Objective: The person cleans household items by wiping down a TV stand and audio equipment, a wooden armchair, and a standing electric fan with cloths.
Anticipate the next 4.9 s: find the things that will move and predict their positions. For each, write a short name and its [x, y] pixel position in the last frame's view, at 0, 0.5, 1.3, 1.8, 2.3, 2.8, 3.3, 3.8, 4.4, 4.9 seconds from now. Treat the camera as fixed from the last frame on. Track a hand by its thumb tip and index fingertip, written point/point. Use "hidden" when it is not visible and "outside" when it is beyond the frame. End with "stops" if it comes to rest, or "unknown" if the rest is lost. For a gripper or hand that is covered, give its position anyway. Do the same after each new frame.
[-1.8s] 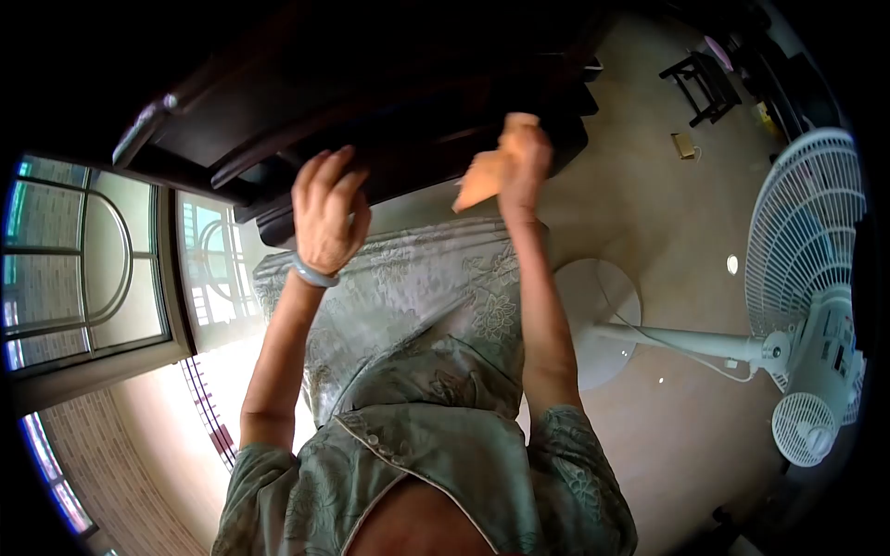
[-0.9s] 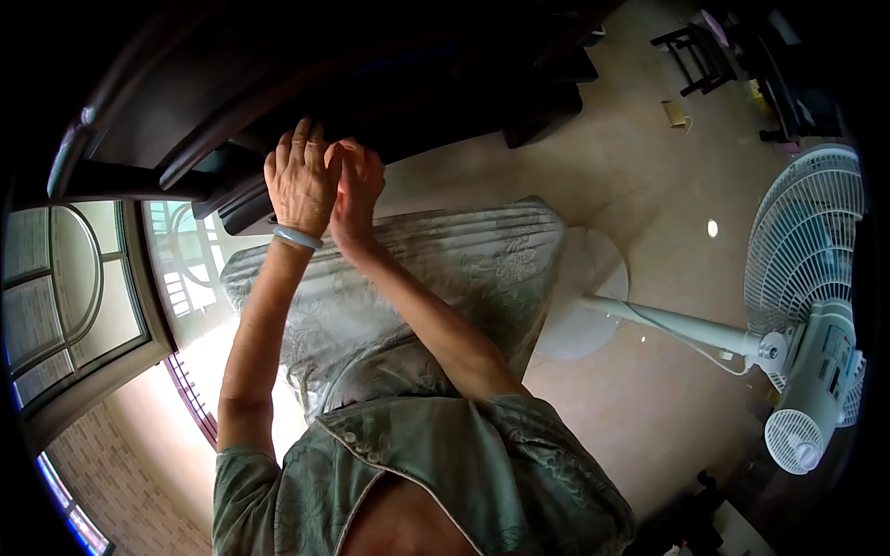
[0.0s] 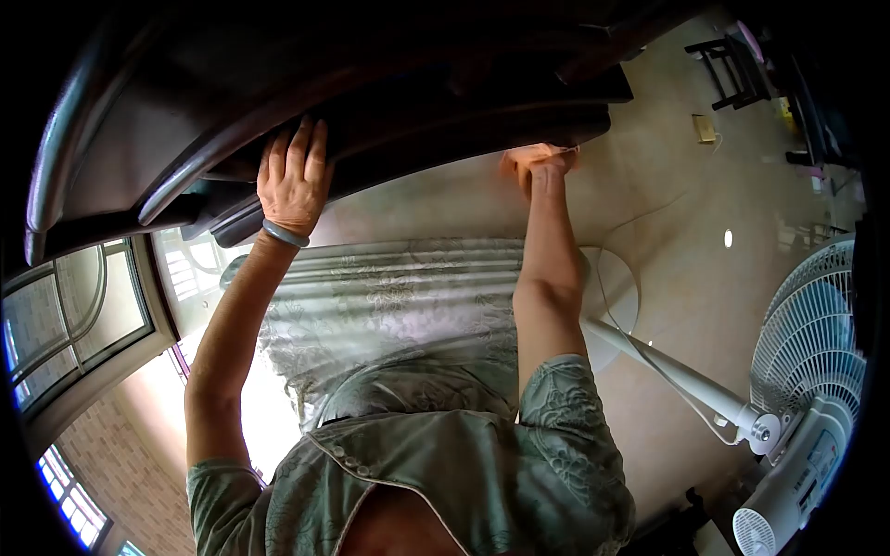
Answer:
orange cleaning cloth: [537, 158] [570, 150] [348, 187] [216, 252] [223, 249] [145, 158] [174, 239] [259, 234] [205, 251] [217, 244]
left hand: [325, 157]/[322, 117] [351, 157]/[350, 115] [304, 259]/[275, 237] [200, 264]/[202, 252] [200, 255]/[206, 242] [164, 158]/[172, 153] [200, 246]/[188, 238] [246, 246]/[240, 242] [231, 197]/[200, 177] [235, 263]/[215, 255]
right hand: [572, 126]/[555, 109] [601, 133]/[595, 136] [326, 205]/[373, 174] [228, 271]/[224, 256] [325, 150]/[328, 127] [317, 157]/[319, 131] unknown

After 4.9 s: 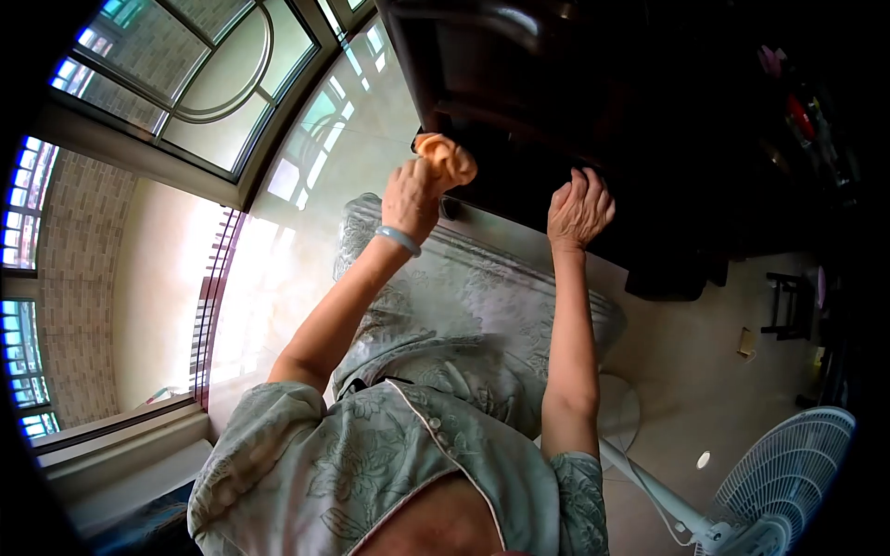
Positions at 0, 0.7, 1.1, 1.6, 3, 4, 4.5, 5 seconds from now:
orange cleaning cloth: [445, 161] [511, 200] [542, 168] [513, 124] [517, 133] [423, 112] [441, 162] [409, 141]
left hand: [441, 184]/[438, 166] [508, 224]/[508, 192] [540, 173]/[565, 146] [510, 129]/[501, 95] [519, 126]/[520, 97] [430, 108]/[423, 78] [446, 148]/[429, 122] [414, 132]/[422, 117]
right hand: [568, 182]/[577, 168] [568, 183]/[577, 169] [560, 181]/[583, 165] [563, 179]/[575, 167] [784, 131]/[779, 126] [789, 132]/[766, 129] [809, 153]/[794, 152] [814, 154]/[796, 162]

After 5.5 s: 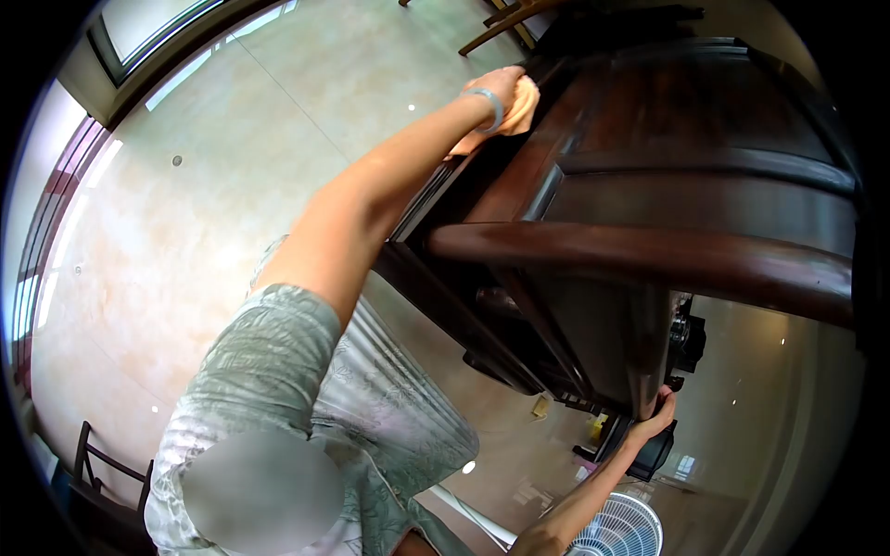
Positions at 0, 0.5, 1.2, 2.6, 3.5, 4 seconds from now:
orange cleaning cloth: [513, 111] [502, 140] [385, 259] [587, 216] [623, 266] hidden
left hand: [519, 89]/[515, 86] [493, 160]/[503, 152] [432, 232]/[447, 204] [625, 210]/[637, 165] [636, 243]/[639, 207] unknown
right hand: [674, 398]/[659, 388] [674, 397]/[659, 386] [674, 399]/[661, 386] [673, 390]/[659, 382] [668, 356]/[662, 349] [637, 429]/[636, 399]

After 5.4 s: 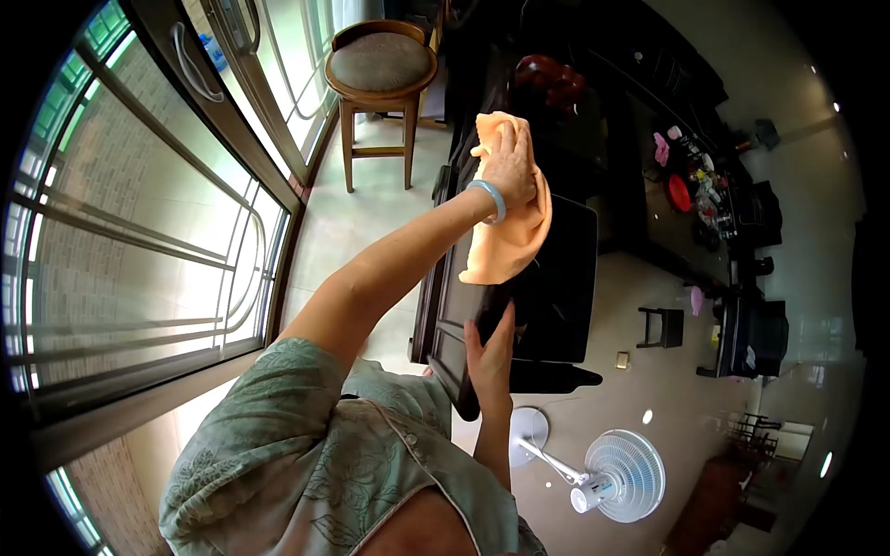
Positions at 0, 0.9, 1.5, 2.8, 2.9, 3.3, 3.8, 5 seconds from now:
orange cleaning cloth: [510, 211] [510, 123] [513, 122] [444, 189] [442, 206] [437, 252] [420, 343] [424, 261]
left hand: [530, 171]/[521, 128] [524, 94]/[521, 75] [496, 111]/[499, 118] [432, 183]/[447, 186] [442, 204]/[451, 206] [441, 267]/[445, 259] [418, 352]/[428, 343] [426, 269]/[428, 263]
right hand: [470, 324]/[513, 302] [487, 231]/[519, 225] [493, 235]/[520, 243] [489, 294]/[531, 267] [491, 303]/[533, 274] [514, 330]/[570, 337] [511, 253]/[555, 268] [513, 255]/[555, 268]

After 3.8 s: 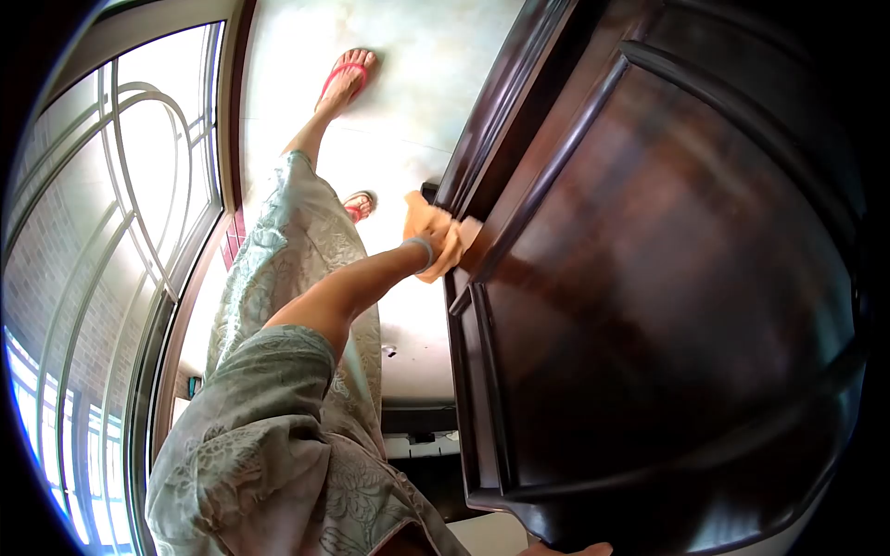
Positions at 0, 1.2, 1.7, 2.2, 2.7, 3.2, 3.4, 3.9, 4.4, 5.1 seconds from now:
orange cleaning cloth: [437, 234] [469, 108] [443, 220] outside [509, 88] [632, 4] [568, 20] [608, 40] hidden [591, 503]
left hand: [432, 249]/[449, 236] [470, 123]/[476, 113] [461, 205]/[454, 207] [579, 10]/[584, 5] [527, 131]/[533, 125] [667, 31]/[664, 20] [601, 73]/[599, 64] [678, 34]/[651, 24] unknown
right hand: [597, 534]/[621, 535] [610, 497]/[635, 501] [596, 499]/[621, 501] [601, 499]/[622, 500] [573, 528]/[597, 523] [586, 533]/[623, 527] [589, 540]/[613, 526] [595, 530]/[611, 515] [603, 530]/[623, 526] outside/[639, 547]

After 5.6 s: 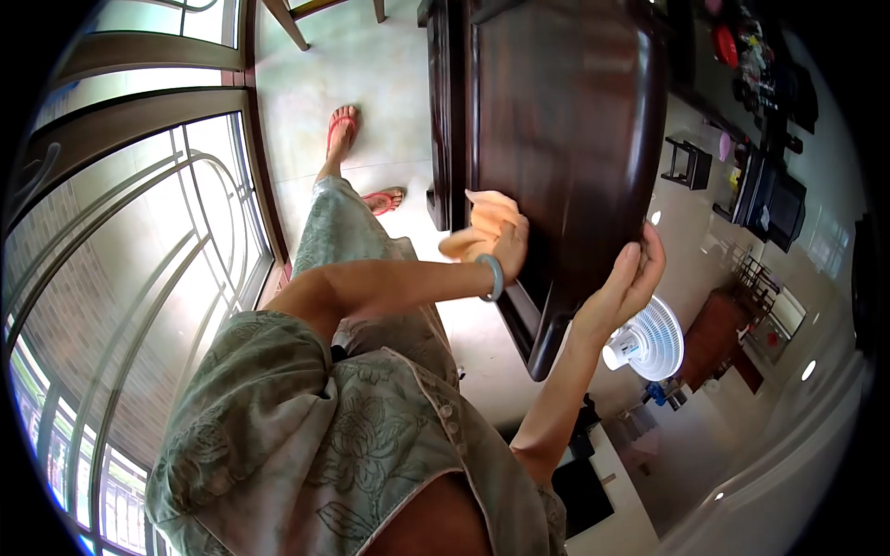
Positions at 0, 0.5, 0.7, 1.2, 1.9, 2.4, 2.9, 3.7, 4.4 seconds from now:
orange cleaning cloth: [481, 225] [463, 88] [460, 115] [452, 172] [461, 199] [418, 224] [422, 245] [462, 271] [461, 225]
left hand: [519, 221]/[512, 226] [508, 105]/[498, 89] [502, 90]/[496, 73] [472, 191]/[477, 173] [453, 183]/[473, 188] [420, 199]/[434, 212] [425, 209]/[440, 221] [459, 257]/[463, 254] [469, 259]/[471, 235]
right hand: [634, 244]/[645, 223] [633, 246]/[644, 231] [634, 247]/[645, 231] [629, 244]/[645, 228] [616, 263]/[645, 258] [415, 244]/[443, 207] [460, 274]/[466, 244] [573, 284]/[612, 275] [574, 284]/[616, 274]

